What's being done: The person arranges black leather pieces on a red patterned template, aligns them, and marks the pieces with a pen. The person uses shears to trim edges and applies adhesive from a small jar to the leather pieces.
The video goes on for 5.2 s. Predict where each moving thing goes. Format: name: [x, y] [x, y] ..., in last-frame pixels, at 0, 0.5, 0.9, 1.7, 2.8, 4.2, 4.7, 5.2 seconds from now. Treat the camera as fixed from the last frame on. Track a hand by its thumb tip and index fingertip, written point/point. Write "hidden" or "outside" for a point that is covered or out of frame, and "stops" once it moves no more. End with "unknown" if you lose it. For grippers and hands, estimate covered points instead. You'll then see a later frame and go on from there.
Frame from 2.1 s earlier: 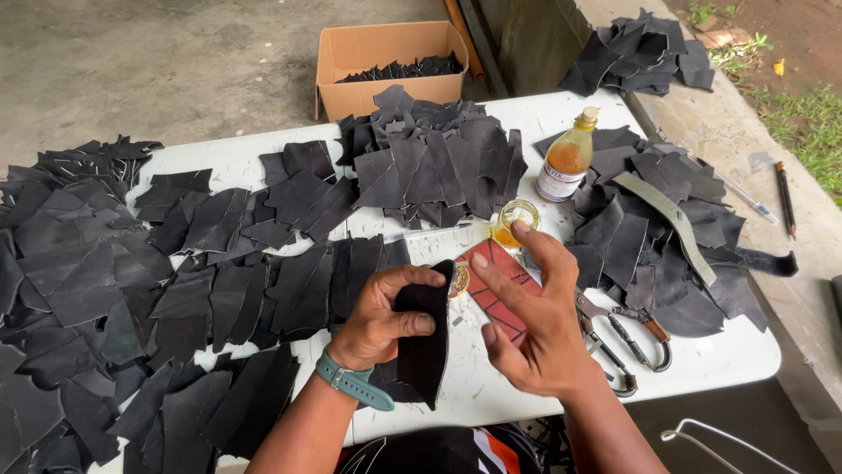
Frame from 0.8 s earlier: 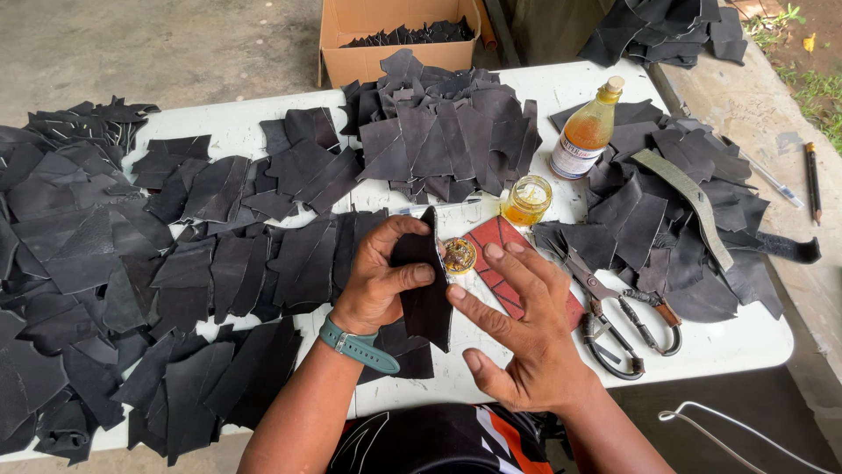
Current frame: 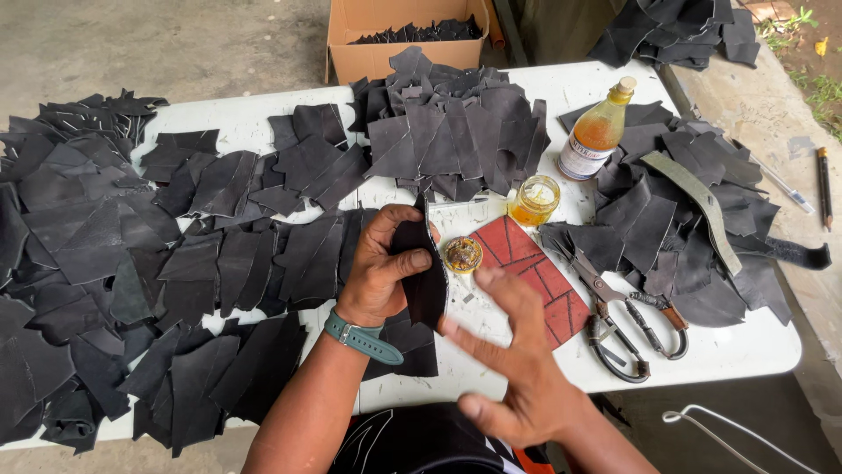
black leather patchwork panel: [422, 274] [426, 295] [433, 321] [433, 315] [447, 317] [396, 349] [402, 348] [403, 323]
left hand: [426, 256]/[417, 217] [429, 278]/[431, 238] [444, 311]/[450, 270] [446, 302]/[451, 265] [457, 296]/[463, 265] [405, 293]/[413, 281] [414, 290]/[420, 280] [405, 275]/[410, 265]
right hand: [465, 406]/[449, 334] [464, 356]/[462, 293] [484, 331]/[480, 269] [483, 354]/[467, 297] [541, 280]/[564, 221] [473, 364]/[458, 312] [468, 352]/[430, 323] [512, 332]/[523, 253]

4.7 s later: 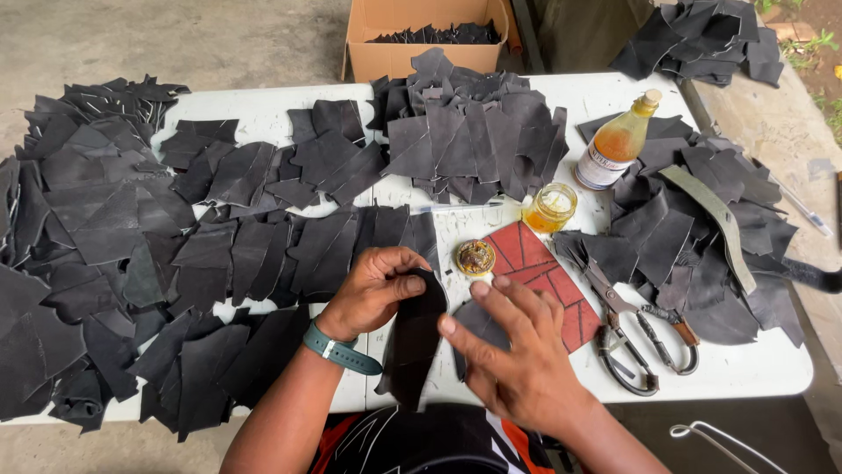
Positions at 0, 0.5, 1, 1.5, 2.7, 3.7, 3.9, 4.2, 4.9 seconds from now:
black leather patchwork panel: [413, 340] [416, 313] [420, 316] [453, 299] [637, 241] [571, 275] stops
pointed black leather piece: [476, 332] [476, 332] [482, 338] [582, 262] [675, 248] stops
gold jar lid: [475, 257] [475, 257] [475, 257] [475, 257] [475, 257] [475, 257] [460, 244] [463, 249] [567, 188]
red patterned template: [541, 283] [541, 283] [541, 283] [541, 283] [541, 283] [508, 275] [499, 285] [493, 295] [488, 278]
left hand: [424, 284]/[431, 275] [415, 269]/[420, 259] [414, 282]/[420, 274] [437, 264]/[442, 254] [568, 259]/[571, 240] [483, 349]/[484, 350] [480, 353]/[475, 352] [490, 354]/[483, 349] [475, 343]/[476, 333]
right hand: [477, 349]/[443, 317] [519, 331]/[535, 253] [485, 315]/[463, 249] [623, 266]/[654, 201] [683, 286]/[766, 247] [500, 276]/[503, 237] [462, 261]/[459, 233] [464, 269]/[469, 239] [559, 206]/[576, 168]

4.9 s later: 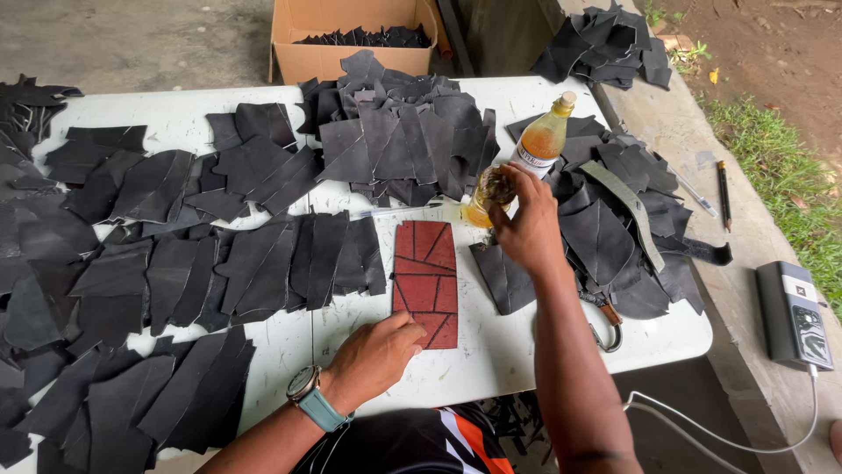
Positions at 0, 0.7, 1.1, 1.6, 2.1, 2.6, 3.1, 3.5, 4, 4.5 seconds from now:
red patterned template: [425, 283] [385, 292] [385, 292] [385, 292] [385, 292] [412, 280] [409, 302] stops
bunch of black leather scraps: hidden hidden hidden hidden hidden hidden hidden [300, 229] [302, 233] [278, 239]
left hand: [419, 349]/[419, 339] [399, 250]/[431, 235] [435, 211]/[453, 200] [421, 212]/[436, 192] [392, 230]/[406, 210] [282, 213]/[334, 212] [337, 280]/[289, 226] [293, 252]/[272, 219] [297, 257]/[275, 228] [268, 250]/[258, 224]
right hand: [490, 205]/[503, 167] [427, 308]/[415, 304] [464, 244]/[445, 204] [459, 238]/[436, 202] [419, 256]/[397, 211] [403, 332]/[416, 331] [383, 254]/[390, 201] [369, 250]/[387, 194] [363, 250]/[387, 196] [359, 255]/[372, 191]

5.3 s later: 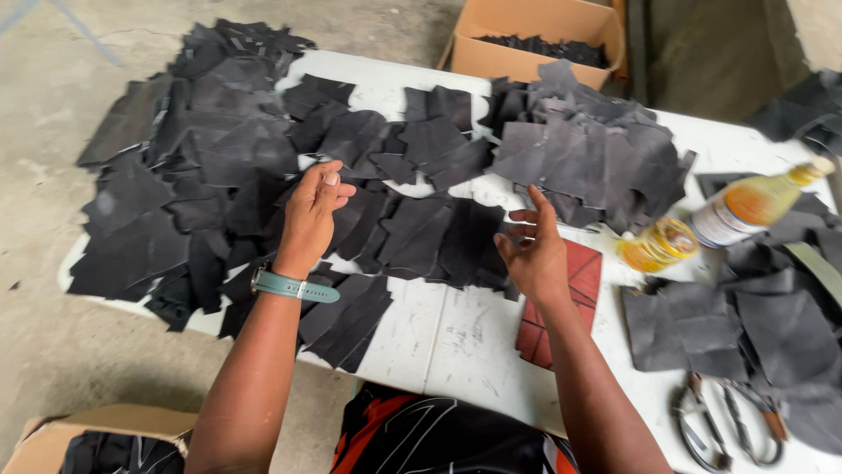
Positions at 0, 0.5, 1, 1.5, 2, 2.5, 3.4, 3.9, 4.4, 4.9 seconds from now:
red patterned template: [563, 303] [563, 303] [563, 303] [563, 303] [563, 303] [563, 303] [577, 284] [621, 287] [638, 295] [638, 295]
bunch of black leather scraps: [325, 191] [254, 206] [289, 216] [243, 199] [257, 205] [251, 175] [498, 285] [520, 296] [520, 296] [513, 290]
left hand: [330, 172]/[339, 163] [275, 192]/[272, 181] [377, 245]/[357, 214] [282, 214]/[274, 191] [326, 237]/[310, 217] [233, 175]/[230, 169] [523, 350]/[510, 313] [439, 266]/[465, 243] [424, 253]/[448, 226] [491, 300]/[460, 251]
right hand: [498, 239]/[533, 186] [429, 240]/[445, 181] [423, 238]/[431, 181] [406, 243]/[406, 185] [378, 263]/[363, 194] [379, 268]/[363, 203] [567, 312]/[609, 242] [574, 323]/[612, 252] [533, 273]/[539, 211] [522, 271]/[528, 223]

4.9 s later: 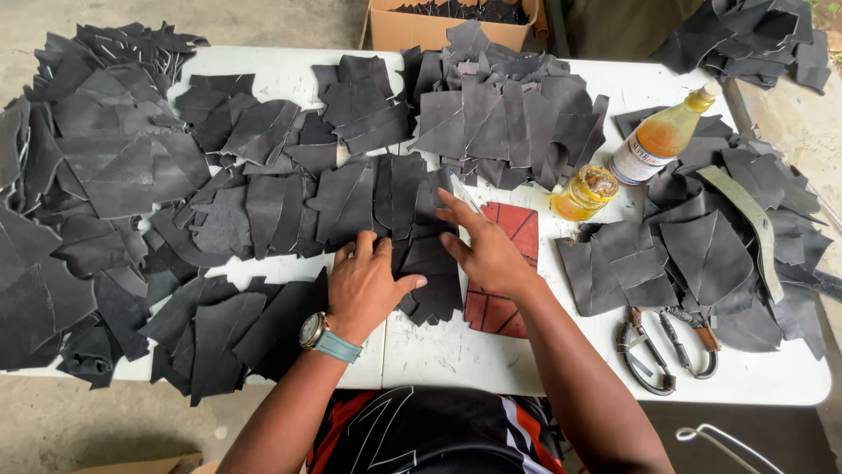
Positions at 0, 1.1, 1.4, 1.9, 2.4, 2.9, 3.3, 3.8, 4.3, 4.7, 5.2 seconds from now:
red patterned template: [503, 270] [503, 270] [503, 270] [503, 270] [503, 270] [512, 245] [510, 257] [513, 258] [500, 258] [507, 251] [500, 264]
bunch of black leather scraps: [424, 274] [479, 294] [441, 301] [437, 301] [457, 298] [456, 298] [455, 303] [455, 302] [450, 303] [459, 307] [440, 343]
left hand: [424, 281]/[384, 237] [463, 288]/[461, 235] [411, 268]/[448, 247] [368, 249]/[435, 248] [398, 277]/[393, 258] [385, 256]/[403, 255] [407, 264]/[418, 248] [389, 300]/[397, 271] [386, 332]/[386, 297] [413, 344]/[429, 306] [368, 244]/[383, 223]
right hand: [448, 245]/[446, 195] [481, 283]/[479, 246] [447, 298]/[466, 263] [497, 229]/[520, 190] [517, 298]/[547, 241] [535, 297]/[547, 265] [553, 290]/[559, 263] [547, 321]/[577, 309] [553, 306]/[572, 288] [535, 306]/[554, 297] [585, 271]/[588, 254]

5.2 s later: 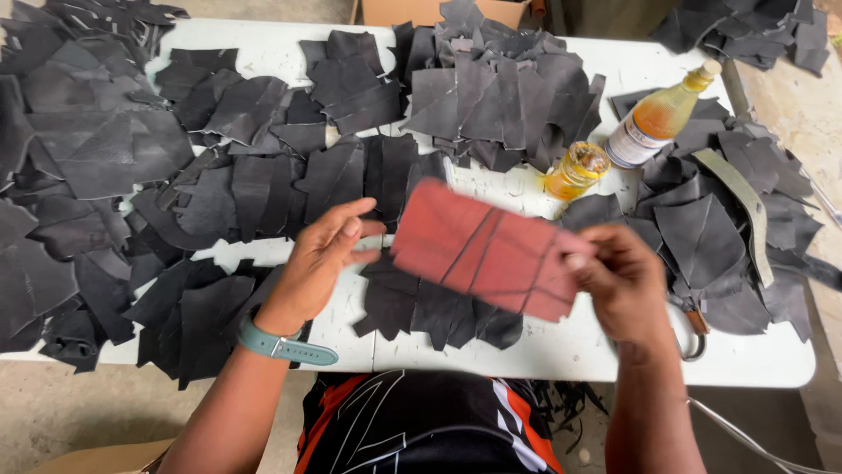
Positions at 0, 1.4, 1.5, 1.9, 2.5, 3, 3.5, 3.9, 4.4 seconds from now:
red patterned template: [489, 250] [446, 301] [444, 301] [441, 303] [439, 294] [440, 296] [439, 312] [436, 308] [470, 293]
bunch of black leather scraps: [434, 311] [434, 311] [434, 311] [434, 311] [438, 326] [438, 328] [445, 273] [420, 300] [406, 308]
left hand: [355, 228]/[372, 207] [329, 196]/[301, 162] [268, 152]/[223, 121] [375, 281]/[374, 253] [374, 287]/[371, 258] [375, 287]/[370, 253] [366, 299]/[353, 269] [379, 290]/[370, 256] [380, 290]/[377, 265]
right hand: [574, 258]/[578, 241] [505, 329]/[501, 305] [506, 329]/[504, 302] [501, 332]/[503, 296] [569, 286]/[545, 245] [506, 308]/[517, 258] [499, 323]/[519, 277] [473, 319]/[484, 279] [498, 295]/[507, 272]

